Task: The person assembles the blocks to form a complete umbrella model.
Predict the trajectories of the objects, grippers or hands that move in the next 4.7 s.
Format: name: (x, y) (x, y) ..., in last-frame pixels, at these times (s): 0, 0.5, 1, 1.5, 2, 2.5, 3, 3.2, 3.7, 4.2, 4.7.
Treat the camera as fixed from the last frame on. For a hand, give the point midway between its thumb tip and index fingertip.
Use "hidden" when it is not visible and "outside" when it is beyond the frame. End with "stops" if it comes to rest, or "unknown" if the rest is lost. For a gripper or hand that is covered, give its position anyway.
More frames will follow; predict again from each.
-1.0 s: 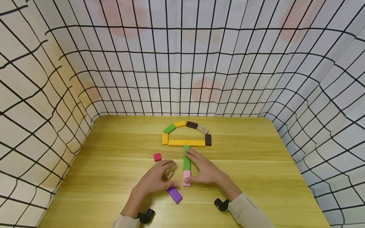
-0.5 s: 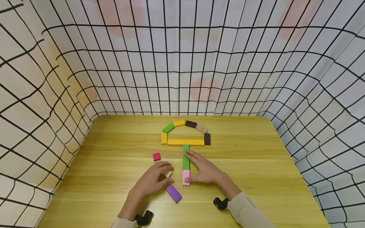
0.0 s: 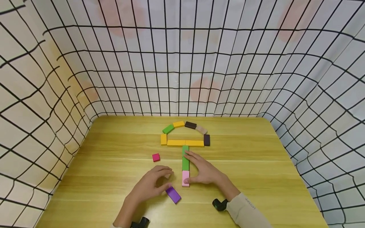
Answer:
left hand: (175, 179) (178, 195) (181, 192) (184, 192) (185, 191) (185, 191) (185, 192) (185, 192) (185, 192) (185, 192) (174, 176)

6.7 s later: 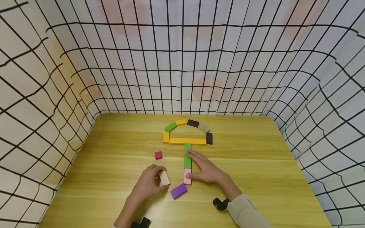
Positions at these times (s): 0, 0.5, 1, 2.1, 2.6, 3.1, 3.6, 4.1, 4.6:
small red cube block: (159, 155) (159, 155) (159, 155) (159, 155) (159, 155) (159, 155) (158, 155) (162, 162) (165, 169)
left hand: (169, 178) (170, 182) (172, 183) (173, 183) (173, 180) (164, 160) (162, 155) (165, 161) (168, 169)

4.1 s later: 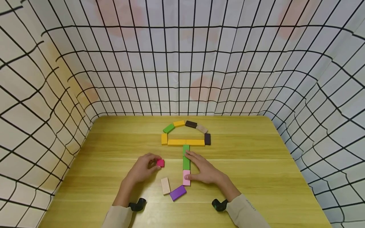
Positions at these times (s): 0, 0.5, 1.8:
small red cube block: (161, 163) (164, 170) (165, 173)
left hand: (164, 163) (166, 170) (168, 172)

